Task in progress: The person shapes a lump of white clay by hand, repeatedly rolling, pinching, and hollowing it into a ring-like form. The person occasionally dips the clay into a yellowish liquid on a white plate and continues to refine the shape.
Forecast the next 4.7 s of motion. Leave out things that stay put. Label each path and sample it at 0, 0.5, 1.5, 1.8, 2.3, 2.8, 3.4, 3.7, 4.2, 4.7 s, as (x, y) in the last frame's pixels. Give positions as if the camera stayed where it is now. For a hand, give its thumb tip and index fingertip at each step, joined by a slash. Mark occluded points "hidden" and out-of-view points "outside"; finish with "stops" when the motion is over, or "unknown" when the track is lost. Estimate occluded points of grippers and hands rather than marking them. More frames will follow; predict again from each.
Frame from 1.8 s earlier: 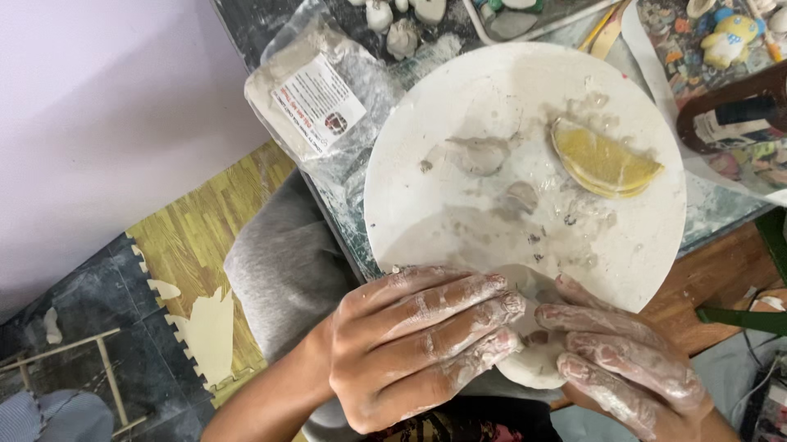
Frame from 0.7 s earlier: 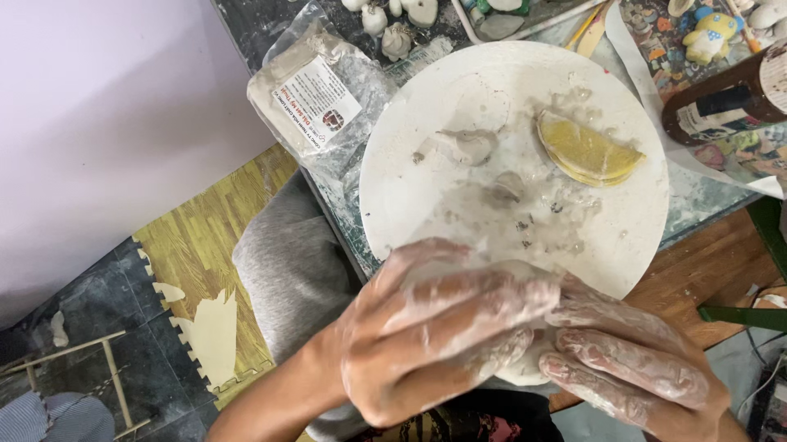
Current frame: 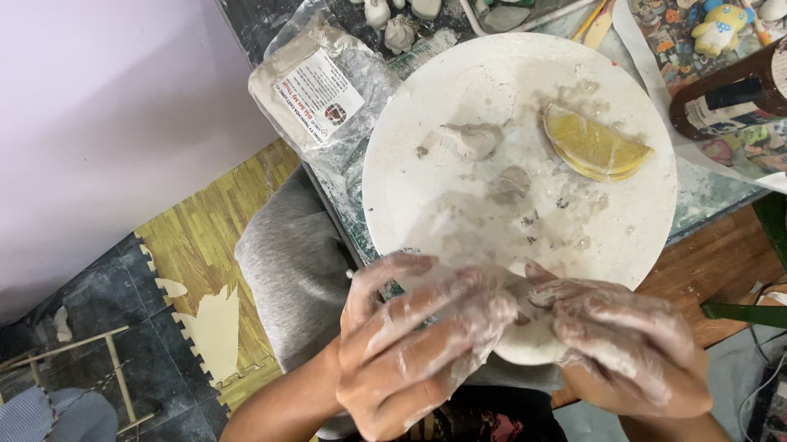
white clay ring: (526, 319) (525, 283) (534, 258) (533, 249) (522, 244) (514, 249) (520, 256) (516, 245) (510, 258) (528, 274)
left hand: (494, 356)/(491, 341) (507, 313)/(495, 260) (522, 320)/(523, 253) (525, 322)/(482, 266) (518, 343)/(477, 217) (484, 249)/(493, 234) (487, 260)/(488, 237) (476, 258)/(485, 204) (493, 264)/(486, 204) (489, 260)/(505, 216)
right hand: (532, 337)/(556, 315) (541, 303)/(566, 254) (545, 276)/(567, 234) (549, 260)/(564, 221) (545, 258)/(553, 220) (538, 262)/(539, 221) (548, 239)/(570, 183) (561, 265)/(567, 194) (556, 292)/(561, 243) (552, 317)/(541, 255)

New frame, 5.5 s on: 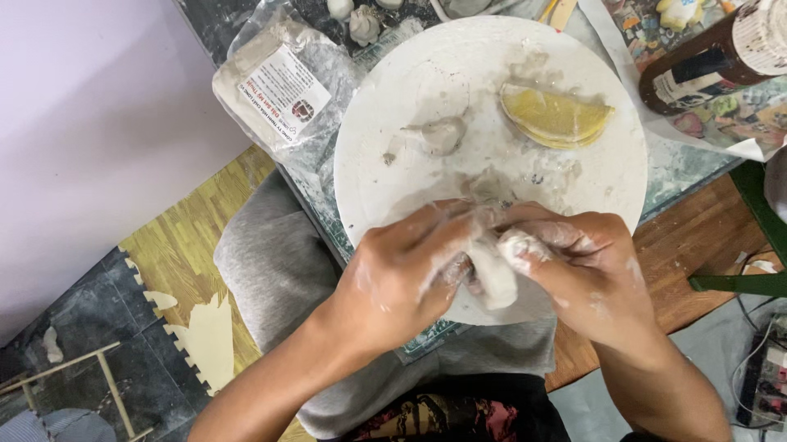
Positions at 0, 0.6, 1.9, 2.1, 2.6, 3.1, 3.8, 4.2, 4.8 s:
white clay ring: (491, 268) (476, 251) (458, 277) (464, 269) (463, 268) (461, 272) (462, 248) (455, 280) (495, 246)
left hand: (460, 245)/(487, 211) (448, 255)/(492, 199) (436, 239)/(487, 228) (456, 264)/(490, 251) (473, 262)/(494, 268) (480, 267)/(496, 260) (452, 245)/(489, 236) (429, 243)/(483, 224) (471, 260)/(467, 220)
right hand: (502, 267)/(487, 243) (487, 268)/(487, 245) (525, 311)/(534, 244) (497, 272)/(511, 228) (496, 302)/(475, 255) (504, 310)/(484, 239) (461, 256)/(471, 215) (520, 257)/(490, 259) (511, 266)/(508, 215)

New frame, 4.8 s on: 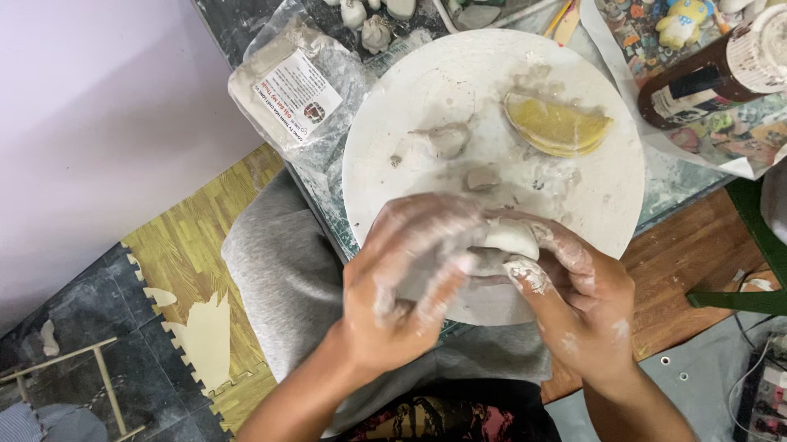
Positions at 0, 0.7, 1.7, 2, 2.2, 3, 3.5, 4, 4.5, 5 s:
white clay ring: (498, 246) (476, 275) (470, 295) (470, 286) (471, 293) (472, 279) (473, 271) (481, 268) (475, 274) (473, 274)
left hand: (476, 256)/(472, 218) (432, 277)/(445, 237) (470, 287)/(472, 255) (466, 274)/(464, 246) (464, 284)/(467, 255) (450, 302)/(456, 253) (452, 296)/(451, 246) (450, 298)/(472, 243) (453, 264)/(452, 240) (437, 256)/(458, 226)
right hand: (513, 268)/(511, 217) (497, 277)/(498, 234) (505, 289)/(500, 252) (509, 303)/(506, 243) (524, 262)/(509, 238) (496, 309)/(494, 245) (500, 277)/(496, 228) (504, 279)/(514, 227) (511, 251)/(505, 210) (499, 293)/(511, 220)

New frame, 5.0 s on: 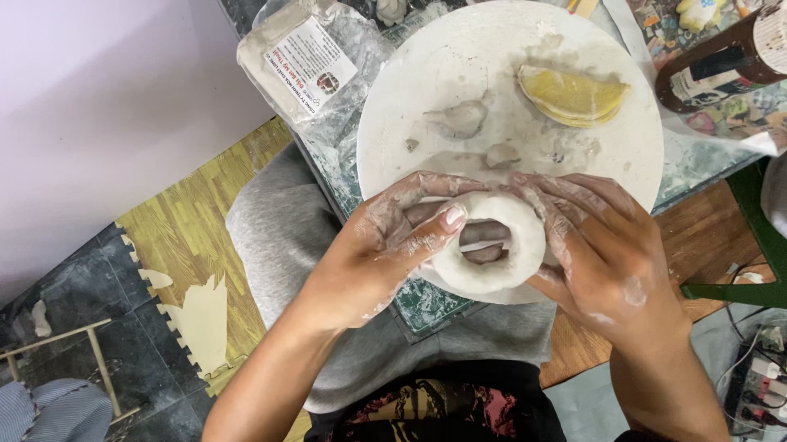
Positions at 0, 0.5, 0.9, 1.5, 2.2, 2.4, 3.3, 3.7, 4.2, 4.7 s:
white clay ring: (487, 242) (485, 241) (483, 256) (486, 257) (501, 210) (491, 203) (496, 206) (480, 201) (494, 207) (436, 228)
left hand: (453, 221)/(472, 194) (480, 234)/(492, 189) (428, 247)/(442, 200) (468, 241)/(471, 191) (445, 217)/(462, 173) (465, 202)/(471, 138) (438, 229)/(460, 200) (423, 203)/(435, 163) (451, 221)/(477, 176) (387, 186)/(445, 185)
right hand: (510, 264)/(528, 187) (474, 325)/(515, 193) (489, 324)/(495, 202) (511, 320)/(497, 203) (537, 248)/(544, 153) (535, 251)/(540, 171) (520, 243)/(521, 182) (505, 236)/(520, 158) (550, 235)/(553, 183) (507, 269)/(497, 210)

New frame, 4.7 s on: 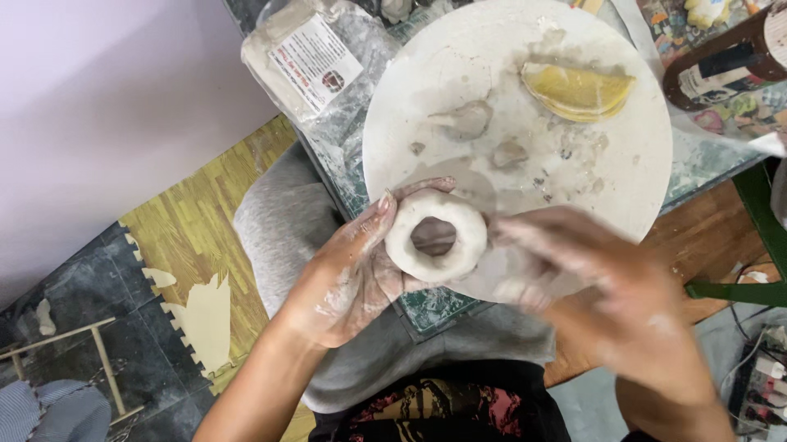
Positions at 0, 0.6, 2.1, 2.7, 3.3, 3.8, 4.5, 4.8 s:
white clay ring: (435, 236) (458, 221) (474, 227) stops
small clay lump: (508, 153) (518, 159) (552, 196) (547, 213) (547, 204) (568, 165) (558, 162) (550, 153)
left hand: (385, 194)/(444, 191) (447, 202)/(470, 175) (504, 194)/(539, 149) (518, 239)/(545, 182) (530, 202)/(527, 195) (526, 187)/(549, 142) (514, 188)/(540, 126) (505, 186)/(533, 122)
right hand: (507, 276)/(496, 218) (533, 166)/(525, 144) (568, 208)/(570, 167) (563, 221)/(557, 181) (561, 214)/(545, 179) (588, 184)/(572, 154) (585, 175)/(557, 152) (575, 170)/(562, 137)

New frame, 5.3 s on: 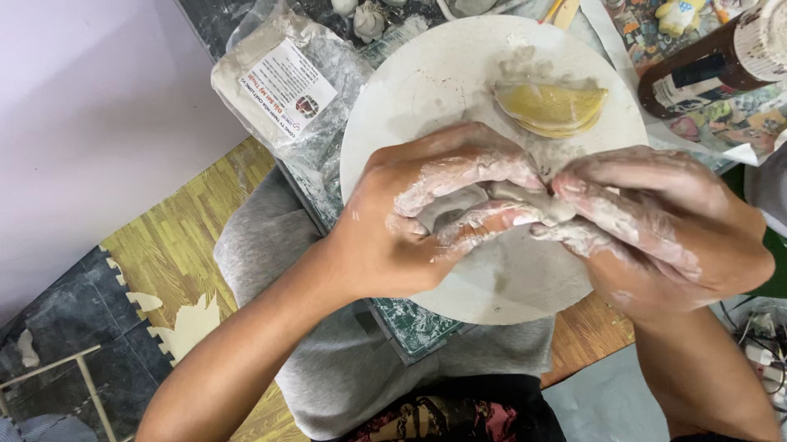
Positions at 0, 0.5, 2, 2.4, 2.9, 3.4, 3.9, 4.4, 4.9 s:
white clay ring: (453, 219) (453, 219) (464, 242) (477, 281) (504, 317) (486, 296) (478, 301) (473, 320) (464, 316)
small clay lump: (529, 200) (531, 218) hidden (445, 108) stops
left hand: (502, 227)/(514, 187) (504, 237)/(515, 206) (434, 214)/(472, 188) (449, 284)/(461, 222) (468, 302)/(498, 213) (434, 260)/(480, 237) (439, 257)/(477, 230) (456, 283)/(479, 244) (478, 309)/(490, 257)
right hand: (539, 223)/(574, 190) (550, 229)/(557, 215) (535, 222)/(535, 204) (546, 243)/(553, 208) (580, 278)/(603, 255) (552, 291)/(571, 272) (517, 285)/(512, 257) (515, 310)/(483, 250) (522, 316)/(492, 278)

